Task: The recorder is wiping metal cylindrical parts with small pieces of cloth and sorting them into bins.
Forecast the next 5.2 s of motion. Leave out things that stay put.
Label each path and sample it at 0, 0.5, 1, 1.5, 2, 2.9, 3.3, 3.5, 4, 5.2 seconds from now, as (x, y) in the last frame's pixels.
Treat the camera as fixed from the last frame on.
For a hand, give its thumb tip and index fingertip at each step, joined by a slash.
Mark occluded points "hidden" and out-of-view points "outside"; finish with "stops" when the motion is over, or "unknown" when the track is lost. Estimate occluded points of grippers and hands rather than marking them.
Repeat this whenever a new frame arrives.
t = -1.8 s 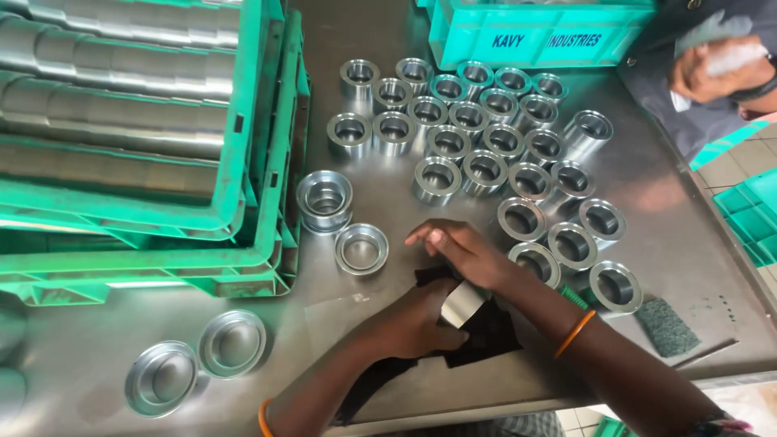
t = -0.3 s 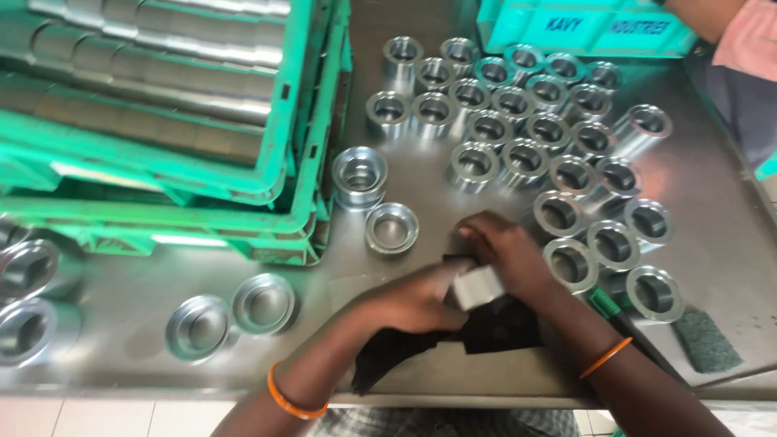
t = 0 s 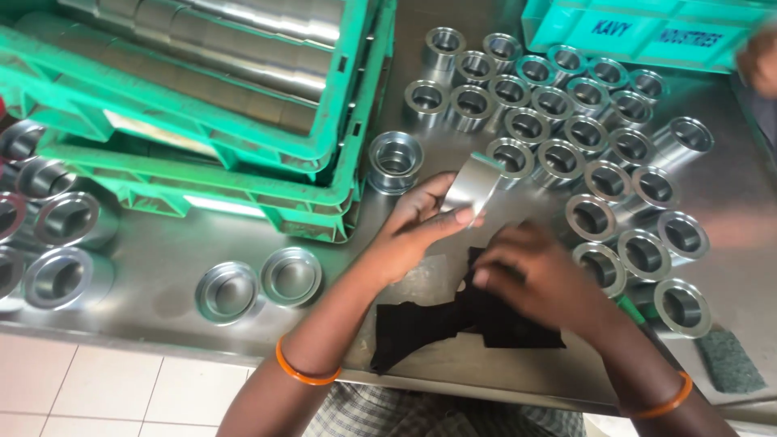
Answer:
shiny metal ring: (474, 186) (466, 180) (492, 222) (502, 232) (507, 237) (469, 213) (461, 245) (454, 235) (422, 208) outside
shiny metal ring: (427, 213) (427, 213) (427, 213) (427, 213) (427, 213) (427, 213) (427, 213) (426, 215) (421, 220) outside
stack of two metal rings: (395, 161) (395, 161) (395, 161) (395, 161) (395, 161) (395, 161) (395, 161) (395, 161) (395, 161) (383, 183)
black cloth piece: (415, 328) (403, 301) (422, 335) stops
left hand: (469, 215)/(482, 191) (442, 197)/(462, 176) (497, 264)/(498, 224) (509, 275)/(508, 246) (513, 280)/(508, 249) (422, 189)/(470, 197) (426, 196)/(479, 210) (460, 208)/(460, 181) (438, 231)/(447, 200) outside
right hand: (480, 283)/(480, 264) (428, 344)/(422, 322) (491, 235)/(472, 224) (491, 243)/(482, 209) (495, 239)/(490, 204) (480, 242)/(483, 198) (472, 271)/(469, 230) (469, 307)/(439, 268) (486, 218)/(477, 206) (393, 220)/(393, 202)

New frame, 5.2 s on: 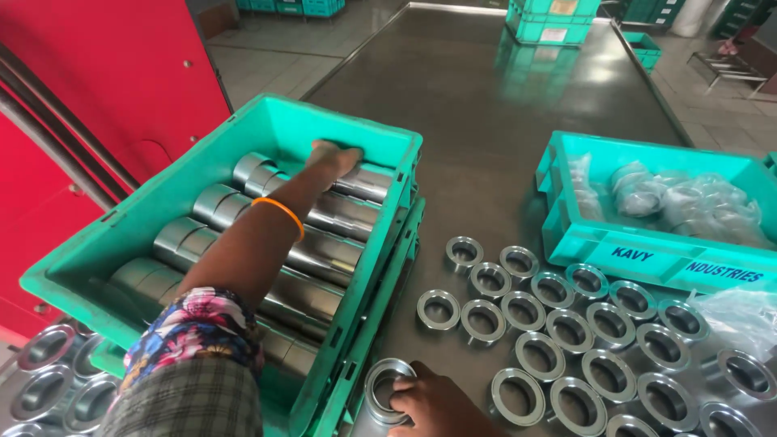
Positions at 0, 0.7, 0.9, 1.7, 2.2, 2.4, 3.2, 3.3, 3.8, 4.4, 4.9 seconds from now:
stack of two metal rings: (388, 391) (337, 146) (301, 144) (293, 155) (293, 155) (293, 155) hidden hidden hidden hidden hidden
shiny metal ring: (517, 397) (517, 397) (517, 397) (518, 411) outside outside outside outside outside outside outside
left hand: (360, 153)/(321, 143) (244, 427)/(234, 411) (247, 436)/(237, 418) (238, 430)/(227, 411) (481, 430)/(474, 425) outside outside outside outside outside outside
right hand: (397, 436)/(400, 410) (334, 187)/(333, 107) (318, 168)/(282, 140) (510, 388)/(510, 358) outside/(513, 413) outside/(515, 416) outside/(514, 425) outside outside outside outside/(505, 410)

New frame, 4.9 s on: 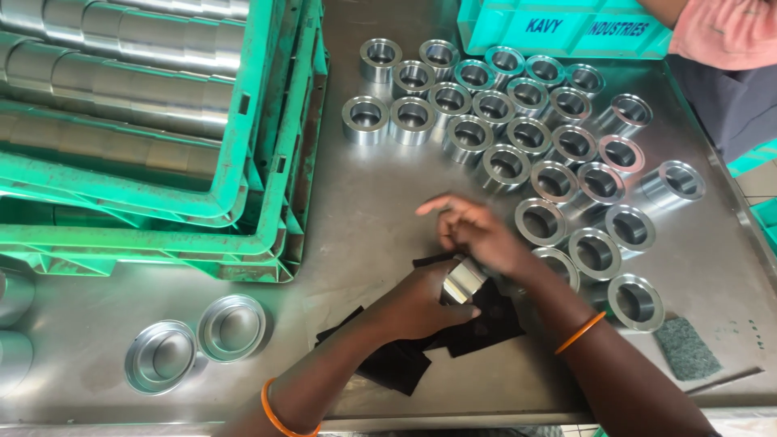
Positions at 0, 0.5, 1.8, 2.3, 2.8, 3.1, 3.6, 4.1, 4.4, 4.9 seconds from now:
left hand: (474, 317)/(471, 278) (469, 309)/(466, 267) (465, 296)/(466, 269) (471, 307)/(476, 269) (470, 324)/(479, 288) (468, 311)/(477, 281) (465, 317)/(476, 282) (466, 318)/(473, 265) (466, 311)/(475, 284) (463, 311)/(477, 273)
right hand: (471, 238)/(430, 206) (436, 216)/(414, 210) (395, 270)/(365, 247) (382, 275)/(355, 233) (458, 191)/(424, 203) (384, 306)/(360, 256) (421, 242)/(402, 224) (450, 197)/(419, 191) (405, 247)/(378, 217) (429, 215)/(410, 205)

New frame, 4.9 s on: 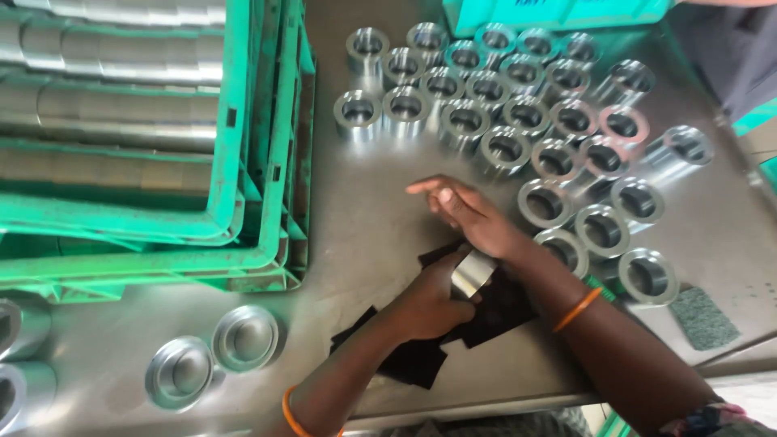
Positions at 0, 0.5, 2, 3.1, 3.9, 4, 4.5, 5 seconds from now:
shiny metal ring: (472, 274) (472, 271) hidden (474, 276) (438, 221) (438, 228) (453, 230) (451, 224)
left hand: (470, 312)/(482, 271) (478, 310)/(490, 267) (466, 307)/(477, 254) (474, 313)/(478, 251) (448, 275)/(451, 237) (448, 272)/(448, 239) (461, 278)/(455, 245) (456, 268)/(451, 237)
right hand: (427, 216)/(406, 206) (450, 179)/(436, 186) (375, 297)/(358, 250) (441, 193)/(411, 207) (459, 217)/(441, 199) (456, 209)/(431, 204) (445, 240)/(426, 214) (453, 220)/(435, 183)

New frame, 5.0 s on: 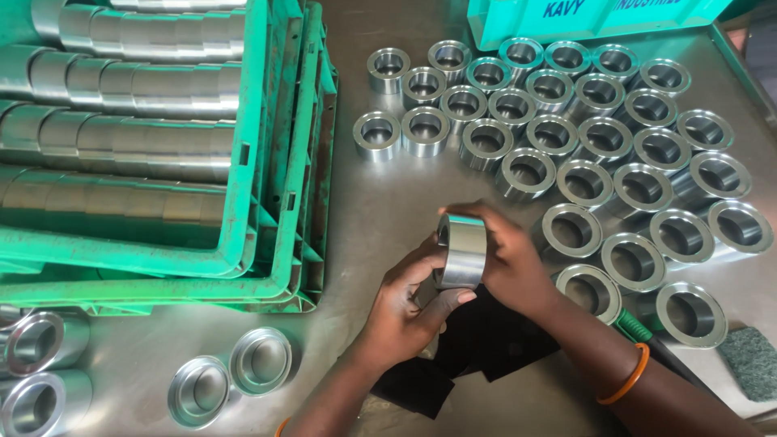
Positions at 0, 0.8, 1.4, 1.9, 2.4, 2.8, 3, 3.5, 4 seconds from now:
shiny metal ring: (463, 251) (401, 255) (377, 250) (357, 242) stops
shiny metal ring: (528, 172) (528, 172) (521, 180) (458, 261) (461, 259) (462, 255) (459, 260) (465, 254) (412, 241)
left hand: (469, 295)/(464, 263) (346, 228)/(410, 211) (407, 259)/(381, 206) (428, 251)/(440, 250) (474, 303)/(464, 273) (475, 303)/(462, 274) (477, 303)/(462, 274) (478, 302)/(465, 268) (363, 230)/(406, 218)
right hand: (467, 245)/(447, 209) (429, 307)/(417, 278) (489, 212)/(492, 187) (463, 252)/(446, 224) (469, 250)/(449, 214) (458, 253)/(447, 213) (467, 254)/(445, 213) (454, 266)/(436, 240) (431, 273)/(435, 214)

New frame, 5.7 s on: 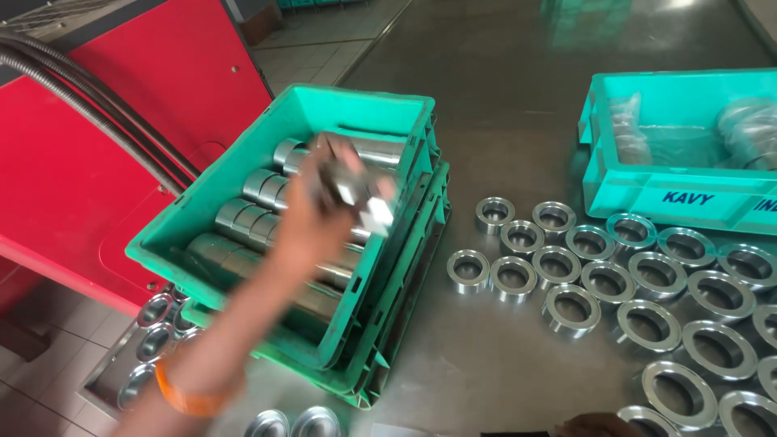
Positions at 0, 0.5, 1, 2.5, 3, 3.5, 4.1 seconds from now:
shiny metal ring: (370, 209) (326, 127) (335, 139) (335, 139) (345, 139) (340, 113) hidden
shiny metal ring: (347, 188) (311, 122) (318, 137) (318, 137) (341, 138) (329, 113) hidden
stacked green crates of metal rings: (297, 212) (297, 212) (332, 210) (318, 223) (359, 224) (337, 183) (381, 112)
left hand: (379, 192)/(363, 176) (337, 114)/(321, 93) (370, 344)/(350, 319) (310, 325)/(293, 308) unknown

